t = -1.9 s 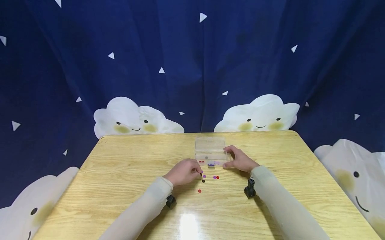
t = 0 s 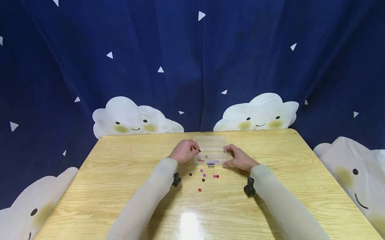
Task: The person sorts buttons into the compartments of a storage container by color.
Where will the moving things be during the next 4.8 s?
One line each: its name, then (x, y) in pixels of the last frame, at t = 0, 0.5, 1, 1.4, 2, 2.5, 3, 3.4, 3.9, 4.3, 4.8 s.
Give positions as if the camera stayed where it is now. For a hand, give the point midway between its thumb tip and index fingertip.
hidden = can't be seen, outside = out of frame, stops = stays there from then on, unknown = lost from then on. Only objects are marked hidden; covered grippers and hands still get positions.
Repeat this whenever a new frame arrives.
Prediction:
left hand: (200, 152) (202, 149) (205, 150) (206, 151) (206, 151) (205, 152) (206, 153) (205, 160) (205, 171) (206, 175) (207, 175)

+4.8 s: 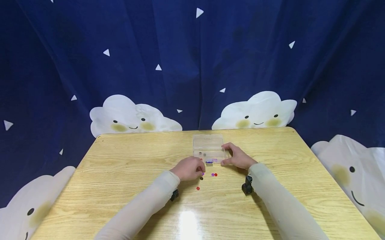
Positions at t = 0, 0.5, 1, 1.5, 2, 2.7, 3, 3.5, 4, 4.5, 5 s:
purple button: (203, 174) (202, 174) (203, 174) (202, 174) (201, 172) (198, 170) (197, 168) (194, 164) (196, 159) (199, 152) (201, 149)
left hand: (205, 174) (205, 174) (204, 174) (203, 174) (203, 173) (199, 170) (199, 168) (196, 163) (198, 158) (200, 153) (203, 149)

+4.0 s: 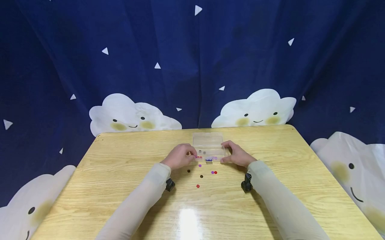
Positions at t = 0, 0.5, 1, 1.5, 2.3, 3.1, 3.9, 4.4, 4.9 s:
purple button: (196, 157) (199, 151) (201, 147) (203, 146) (207, 148) (213, 152) (214, 153) hidden hidden
left hand: (197, 157) (200, 151) (202, 148) (204, 147) (209, 148) (214, 152) (215, 153) (215, 153) (212, 157)

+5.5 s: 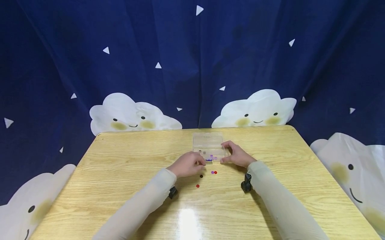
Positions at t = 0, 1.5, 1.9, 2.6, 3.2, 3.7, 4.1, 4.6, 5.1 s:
black button: (189, 171) (189, 171) (190, 171) (191, 172) (191, 172) (190, 172) (188, 168) (188, 164) (189, 161)
left hand: (206, 166) (191, 170) (190, 171) (193, 172) (191, 173) (191, 172) (190, 168) (189, 165) (189, 161)

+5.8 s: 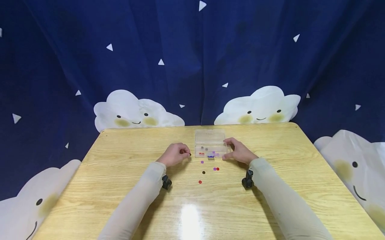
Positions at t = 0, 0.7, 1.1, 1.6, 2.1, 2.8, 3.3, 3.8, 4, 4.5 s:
black button: (190, 154) (193, 151) (194, 150) (195, 146) (196, 143) (204, 141) (205, 142) (204, 143) (205, 144) hidden
left hand: (191, 155) (194, 152) (194, 151) (197, 147) (197, 144) (205, 142) (206, 143) stops

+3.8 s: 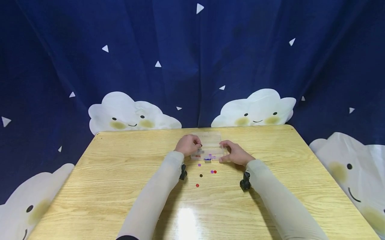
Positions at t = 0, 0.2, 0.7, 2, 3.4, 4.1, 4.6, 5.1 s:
left hand: (202, 146) (202, 147) (201, 147) (200, 166) (217, 171) (216, 172) stops

